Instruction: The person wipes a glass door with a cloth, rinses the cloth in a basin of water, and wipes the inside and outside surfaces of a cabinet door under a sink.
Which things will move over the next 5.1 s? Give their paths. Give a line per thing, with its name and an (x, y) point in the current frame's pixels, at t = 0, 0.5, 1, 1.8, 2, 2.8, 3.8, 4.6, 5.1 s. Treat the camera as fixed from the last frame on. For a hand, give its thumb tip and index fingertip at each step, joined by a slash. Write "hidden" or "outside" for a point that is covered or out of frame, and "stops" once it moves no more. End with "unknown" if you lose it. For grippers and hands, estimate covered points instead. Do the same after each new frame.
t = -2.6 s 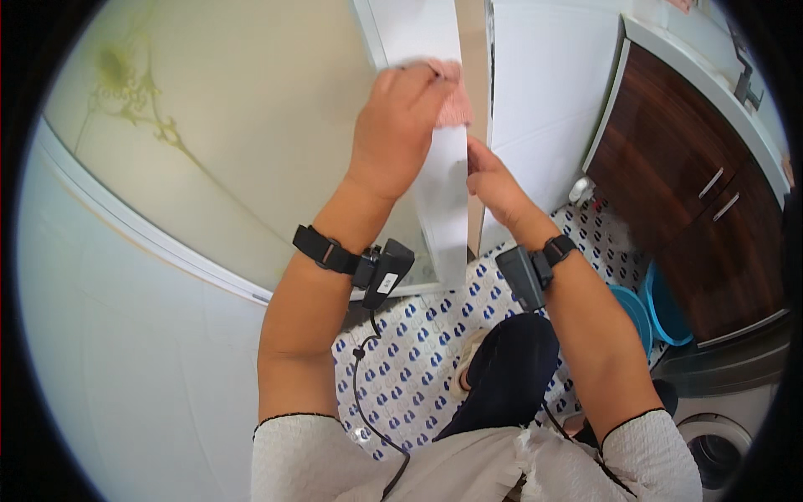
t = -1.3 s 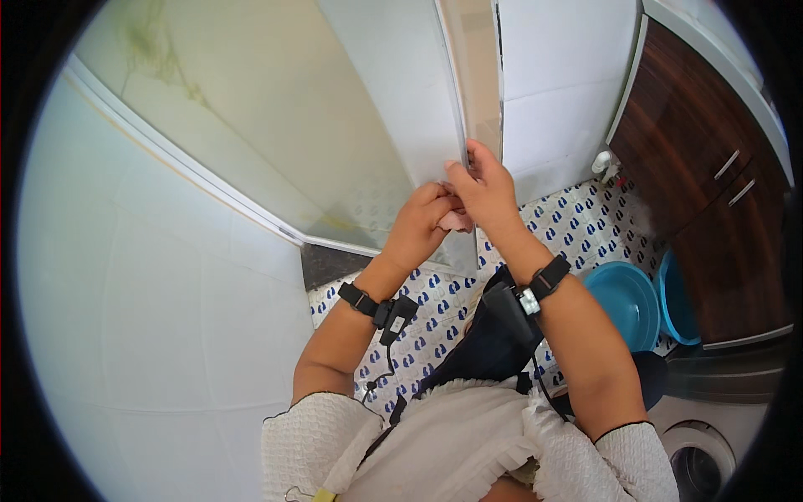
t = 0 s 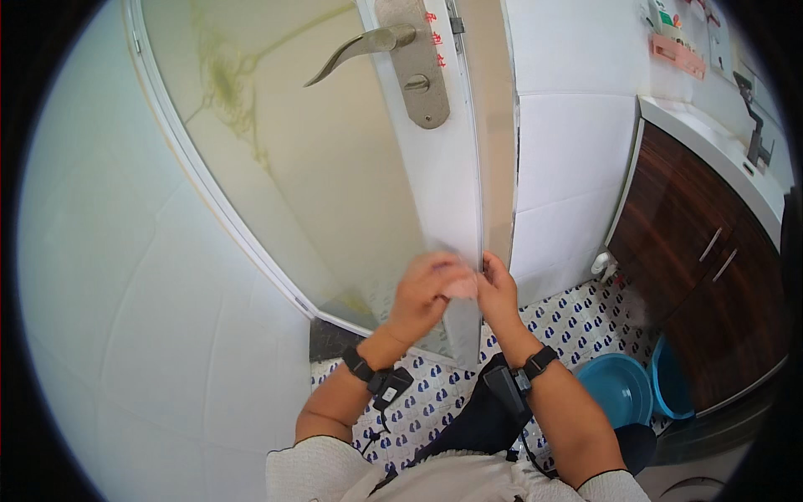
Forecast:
pink cloth: (458, 281) (455, 228) (377, 60) (305, 57) (305, 76) (365, 249) (476, 334) (421, 369) (422, 350)
frosted glass door with white frame: (320, 169) (305, 144) (305, 165) (306, 174) (315, 176) (397, 252) (404, 269) (398, 284) (387, 275)
left hand: (451, 282)/(460, 265) (446, 237)/(454, 215) (373, 74)/(369, 35) (313, 59)/(305, 54) (314, 86)/(296, 74) (364, 262)/(355, 257) (477, 337)/(481, 340) (419, 370)/(424, 365) (402, 342)/(423, 340)
right hand: (472, 274)/(475, 253) (461, 285)/(470, 260) (463, 289)/(475, 261) (459, 292)/(469, 264) (465, 291)/(474, 262) (475, 279)/(480, 258) (491, 245)/(495, 244) (505, 226)/(506, 224) (503, 217)/(503, 208)

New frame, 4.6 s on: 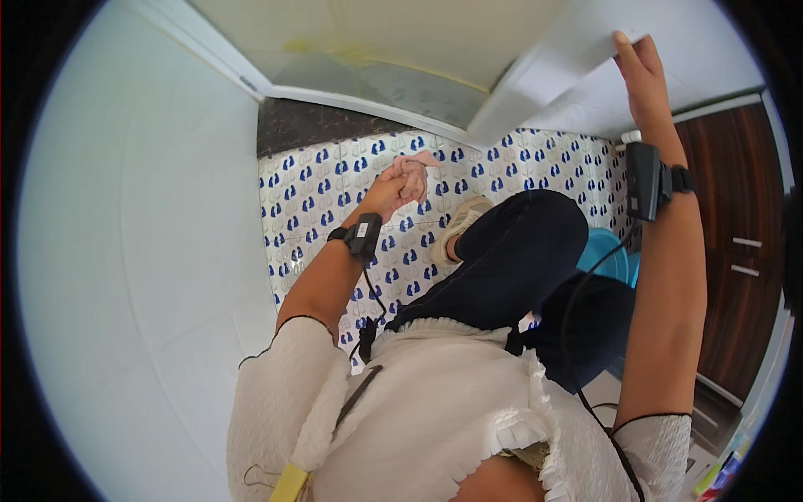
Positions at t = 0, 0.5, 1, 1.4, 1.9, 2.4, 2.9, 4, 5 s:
pink cloth: (413, 173) (442, 150) (514, 197) (528, 144) (367, 99) (314, 89) (380, 92) (414, 83) (479, 35)
frosted glass door with white frame: (414, 44) (399, 28) (408, 4) outside outside (401, 13) (404, 22) (388, 20) outside
left hand: (411, 175)/(418, 168) (413, 130)/(446, 134) (510, 197)/(501, 200) (538, 130)/(532, 129) (361, 89)/(359, 89) (327, 86)/(323, 88) (392, 94)/(381, 88) (422, 76)/(422, 80) (472, 37)/(477, 38)
right hand: (618, 33)/(612, 32) (606, 22)/(601, 12) (585, 9)/outside (587, 10)/(595, 16) (514, 38)/(512, 32) (489, 55)/(483, 52) (489, 46)/(483, 44) (510, 29)/(505, 28) (485, 41)/(487, 33)

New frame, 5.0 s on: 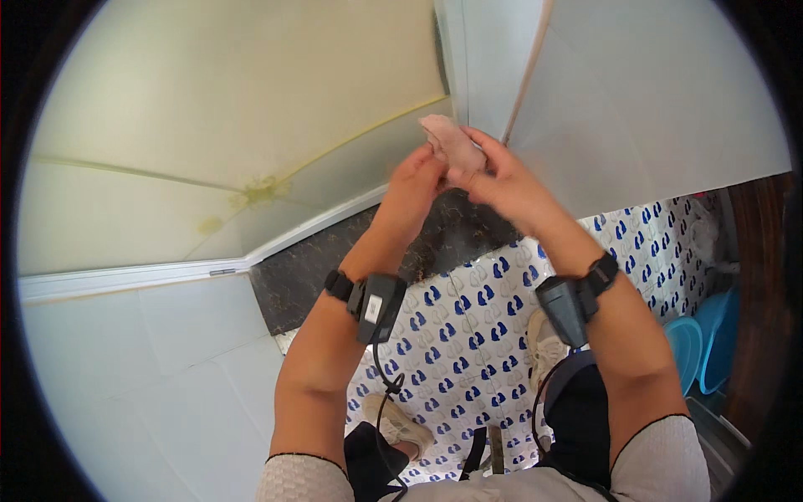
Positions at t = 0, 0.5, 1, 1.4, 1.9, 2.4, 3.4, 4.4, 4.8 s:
pink cloth: (453, 144) (485, 111) (468, 83) (500, 23) (467, 94) hidden hidden outside (456, 38)
frosted glass door with white frame: (251, 119) (215, 89) (213, 46) (210, 37) (164, 24) (135, 24) (183, 133) stops
left hand: (443, 157)/(454, 146) (323, 153)/(371, 124) (290, 149)/(335, 92) (164, 103)/(169, 2) (178, 101)/(180, 2) (196, 97)/outside (193, 83)/outside (186, 91)/outside (179, 90)/outside
right hand: (467, 164)/(467, 128) (500, 103)/(503, 102) (475, 98)/(481, 88) (495, 27)/(501, 10) (470, 78)/(470, 66) unknown

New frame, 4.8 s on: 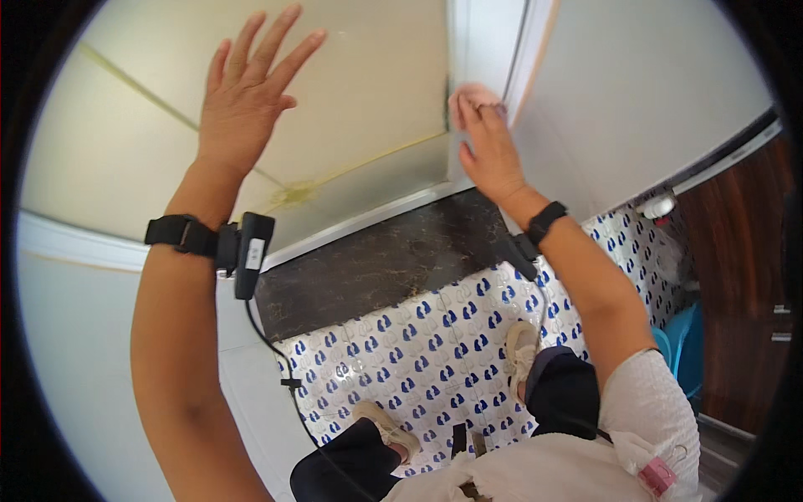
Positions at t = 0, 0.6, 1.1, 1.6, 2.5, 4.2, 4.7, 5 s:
pink cloth: (476, 103) (440, 130) (349, 173) (192, 103) (104, 234) (106, 247) (236, 259) (298, 240)
left hand: (285, 93)/(330, 30) (342, 138)/(352, 87) (337, 181)/(349, 167) (205, 117)/(194, 102) (116, 216)/(94, 224) (114, 226)/(115, 224) (237, 246)/(240, 246) (297, 228)/(302, 226)
right hand: (469, 137)/(466, 93) (447, 160)/(423, 126) (410, 213)/(360, 201) outside/(157, 3) outside outside unknown

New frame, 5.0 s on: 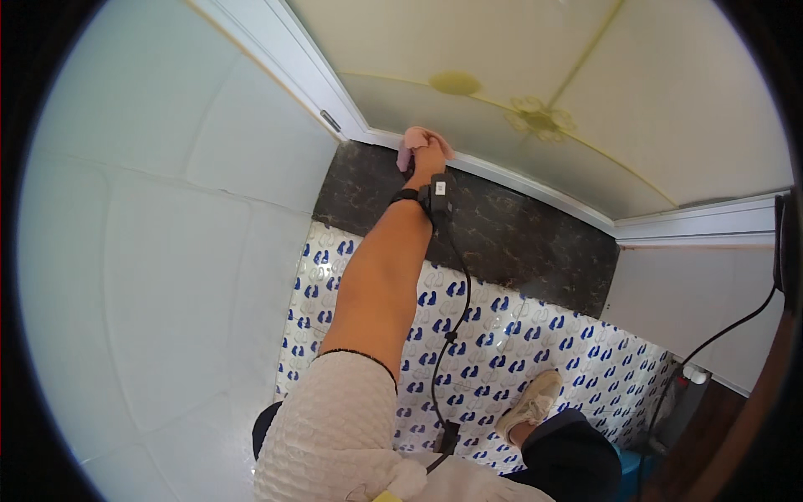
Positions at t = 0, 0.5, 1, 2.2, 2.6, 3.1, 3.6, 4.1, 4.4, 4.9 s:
pink cloth: (422, 144) (423, 151) (479, 182) (391, 136) (554, 224) (603, 229) (600, 256) (582, 338) (559, 361) (607, 496)
left hand: (432, 133)/(434, 134) (444, 146)/(442, 142) (453, 167)/(459, 162) (400, 130)/(408, 134) (545, 226)/(548, 216) (514, 310)/(519, 287) (502, 312)/(507, 304) (516, 339)/(521, 333) (547, 374)/(552, 335) (624, 492)/(645, 455)

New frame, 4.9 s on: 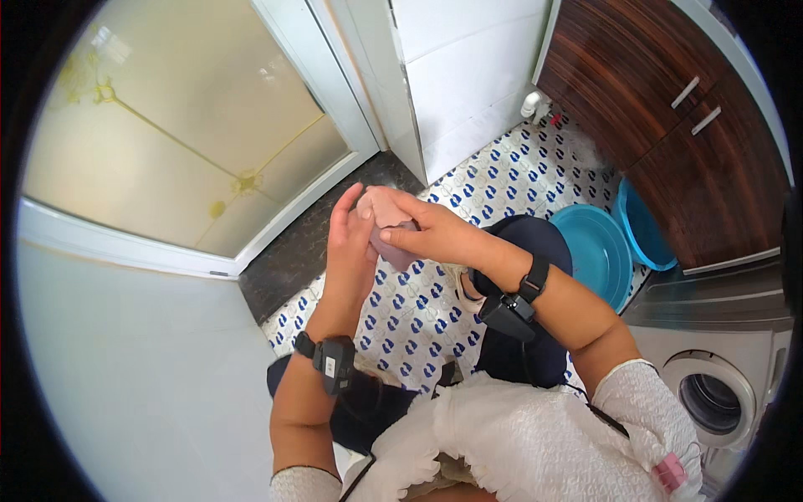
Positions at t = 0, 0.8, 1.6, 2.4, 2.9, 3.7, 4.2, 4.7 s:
pink cloth: (390, 226) (483, 263) (665, 294) (636, 283) (675, 285) (625, 261) (578, 267) (568, 283)
left hand: (368, 210)/(364, 188) (482, 262)/(487, 217) (666, 290)/(681, 260) (638, 215)/(638, 234) (615, 280)/(621, 272) (630, 259)/(629, 240) (563, 267)/(570, 256) (565, 284)/(563, 281)
right hand: (387, 236)/(378, 194) (477, 255)/(471, 235) (683, 280)/(679, 261) (643, 279)/(643, 259) (687, 283)/(689, 267) (655, 268)/(645, 262) (595, 292)/(590, 291) (579, 300)/(571, 300)

